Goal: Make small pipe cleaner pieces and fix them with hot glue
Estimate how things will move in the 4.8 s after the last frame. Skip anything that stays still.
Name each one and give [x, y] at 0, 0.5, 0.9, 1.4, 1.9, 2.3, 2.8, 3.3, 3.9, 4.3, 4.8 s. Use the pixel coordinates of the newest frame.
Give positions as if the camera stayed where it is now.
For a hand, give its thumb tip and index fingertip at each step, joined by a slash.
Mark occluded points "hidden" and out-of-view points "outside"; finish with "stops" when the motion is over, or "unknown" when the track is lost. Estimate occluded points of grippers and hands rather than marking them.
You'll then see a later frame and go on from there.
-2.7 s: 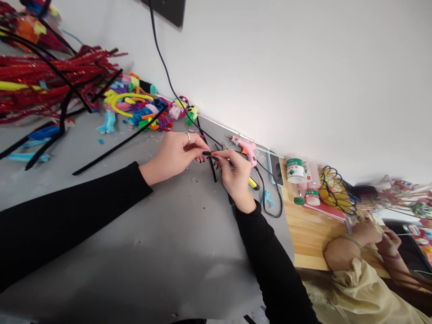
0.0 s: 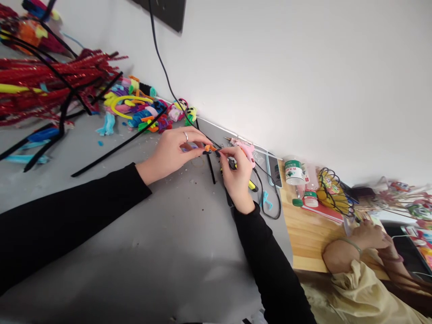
small orange and purple pipe cleaner piece: [208, 148] [207, 146] [208, 147] [201, 144] [202, 142] [204, 150] [205, 152] [206, 151] [204, 148] [198, 144] [196, 144]
pink hot glue gun: [245, 148] [245, 148] [244, 147] [246, 139] [243, 147] [237, 148] [237, 148] [237, 148] [245, 143] [237, 140] [232, 141]
left hand: [209, 148]/[211, 147] [208, 143]/[206, 143] [208, 147]/[207, 144] [202, 144]/[198, 143] [201, 143]/[200, 146] [204, 150]/[203, 155] [204, 150]/[206, 156] [204, 149]/[204, 152] [203, 146]/[201, 149] [197, 142]/[194, 143] [194, 144]/[194, 144]
right hand: [224, 153]/[219, 156] [246, 148]/[247, 145] [242, 154]/[249, 155] [244, 151]/[252, 148] [242, 155]/[249, 154] [228, 153]/[227, 148] [223, 154]/[221, 165] [236, 149]/[236, 147] [244, 152]/[250, 151] [236, 152]/[245, 146] [233, 153]/[240, 148]

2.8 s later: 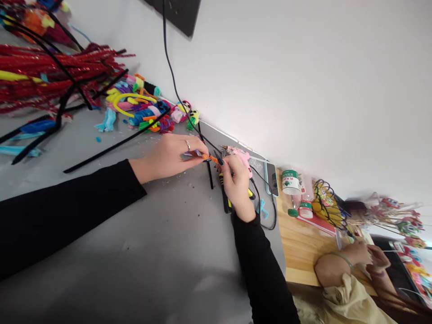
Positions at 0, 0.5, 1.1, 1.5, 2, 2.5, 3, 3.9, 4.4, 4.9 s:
small orange and purple pipe cleaner piece: [206, 157] [207, 156] [204, 153] [198, 148] stops
pink hot glue gun: [240, 157] [240, 157] [246, 151] [239, 147] [234, 147] [233, 148] [233, 147] [234, 147] [236, 147] [240, 147]
left hand: [204, 155]/[206, 161] [205, 153]/[204, 156] [204, 150]/[201, 153] [198, 146]/[195, 146] stops
right hand: [224, 160]/[221, 171] [236, 156]/[236, 153] [244, 159]/[250, 159] [236, 158]/[245, 153] [233, 159]/[240, 154] [233, 158]/[239, 153] [233, 158]/[239, 152] [235, 158]/[240, 152] [238, 159]/[243, 153] [240, 158]/[246, 153]

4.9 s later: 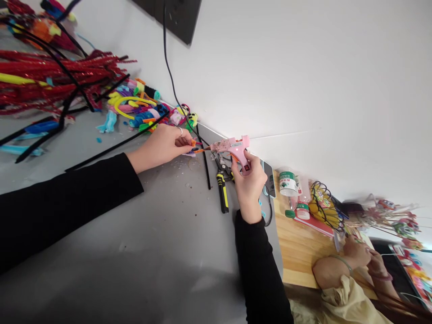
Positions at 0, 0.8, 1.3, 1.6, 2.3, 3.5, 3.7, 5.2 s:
small orange and purple pipe cleaner piece: [195, 148] [196, 149] [197, 149] [196, 149] [196, 148] [206, 174] [206, 177] [209, 167]
pink hot glue gun: [236, 148] [239, 147] [242, 147] [244, 147] [243, 147] [231, 158] stops
left hand: [194, 148]/[192, 147] [193, 148]/[192, 147] [193, 148]/[192, 148] [192, 148]/[192, 148] [194, 148]/[192, 147] [209, 167]/[200, 169] [212, 172]/[201, 172] [206, 173]/[213, 162]
right hand: [237, 159]/[243, 154] [239, 159]/[245, 154] [242, 160]/[248, 154] [243, 159]/[249, 155] [244, 160]/[251, 154] [212, 185]/[207, 174] [208, 188]/[205, 176] [207, 174]/[210, 173]

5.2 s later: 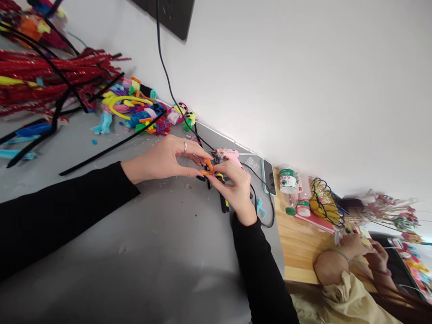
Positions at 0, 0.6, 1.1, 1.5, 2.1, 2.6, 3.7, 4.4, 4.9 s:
left hand: [206, 174]/[212, 162] [204, 167]/[208, 166] [202, 165]/[207, 164] [202, 164]/[206, 164] [204, 166]/[206, 168] [202, 165]/[205, 169] [201, 163]/[203, 169] [202, 166]/[205, 168] [202, 167]/[205, 169]

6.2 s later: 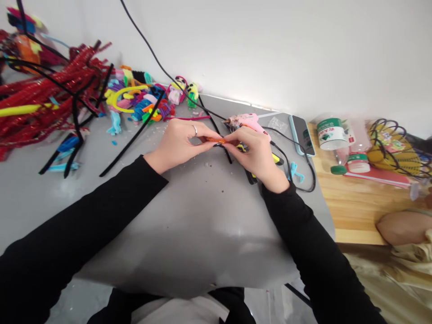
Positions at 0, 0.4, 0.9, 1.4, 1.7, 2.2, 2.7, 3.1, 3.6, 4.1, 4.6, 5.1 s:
small orange and purple pipe cleaner piece: [216, 140] [217, 139] [218, 140] [218, 139] [217, 139] [217, 138] [218, 138] [218, 138] [217, 136] [214, 131] [211, 120] [209, 122]
yellow and black pliers: [248, 155] [248, 155] [248, 155] [248, 155] [248, 155] [248, 155] [248, 155] [248, 155] [248, 155] [248, 155] [248, 155] [254, 142]
left hand: [220, 140]/[222, 144] [217, 138]/[221, 140] [219, 136]/[220, 141] [215, 137]/[218, 141] [216, 139]/[219, 141] [216, 138]/[219, 140] [214, 137]/[218, 140] [216, 138]/[219, 139] [217, 137]/[217, 137] [225, 135]/[222, 132] [210, 123]/[217, 118] [212, 121]/[213, 120]
right hand: [223, 143]/[223, 146] [223, 142]/[223, 145] [223, 142]/[223, 146] [224, 142]/[223, 146] [224, 143]/[222, 146] [224, 143]/[223, 145] [224, 142]/[220, 141] [225, 141]/[222, 143] [223, 142]/[220, 140] [220, 141]/[219, 137] [245, 169]/[257, 152] [265, 167]/[270, 151]

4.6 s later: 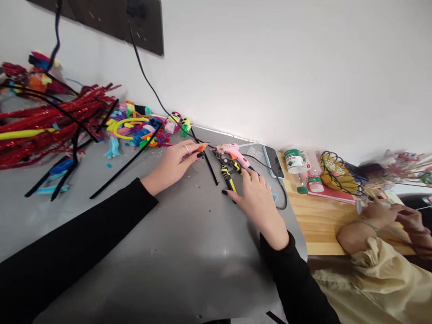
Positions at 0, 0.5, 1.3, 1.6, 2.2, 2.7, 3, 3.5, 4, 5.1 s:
small orange and purple pipe cleaner piece: [201, 149] [199, 151] [198, 147] [195, 143] [193, 140] [193, 139] [194, 140] [193, 139] [199, 149] [199, 152]
pink hot glue gun: [233, 152] [233, 152] [236, 165] [226, 155] [229, 134] [228, 136] [222, 137] stops
yellow and black pliers: [230, 171] [236, 167] [249, 185] [237, 180] [235, 157] [232, 157] [233, 139] [243, 132] [223, 172] [223, 175]
left hand: [201, 152]/[206, 148] [202, 151]/[203, 150] [203, 150]/[202, 146] [199, 146]/[197, 141] [196, 142]/[194, 138] [196, 142]/[194, 139] [197, 143]/[194, 140] [197, 143]/[196, 140] [202, 150]/[201, 146] [204, 155]/[201, 151]
right hand: [229, 190]/[239, 175] [245, 188]/[249, 175] [251, 199]/[247, 195] [239, 182]/[240, 193] [235, 152]/[236, 161] [228, 149]/[238, 162] [233, 151]/[240, 146] [237, 148]/[242, 138] [220, 188]/[223, 171] [223, 189]/[223, 176]

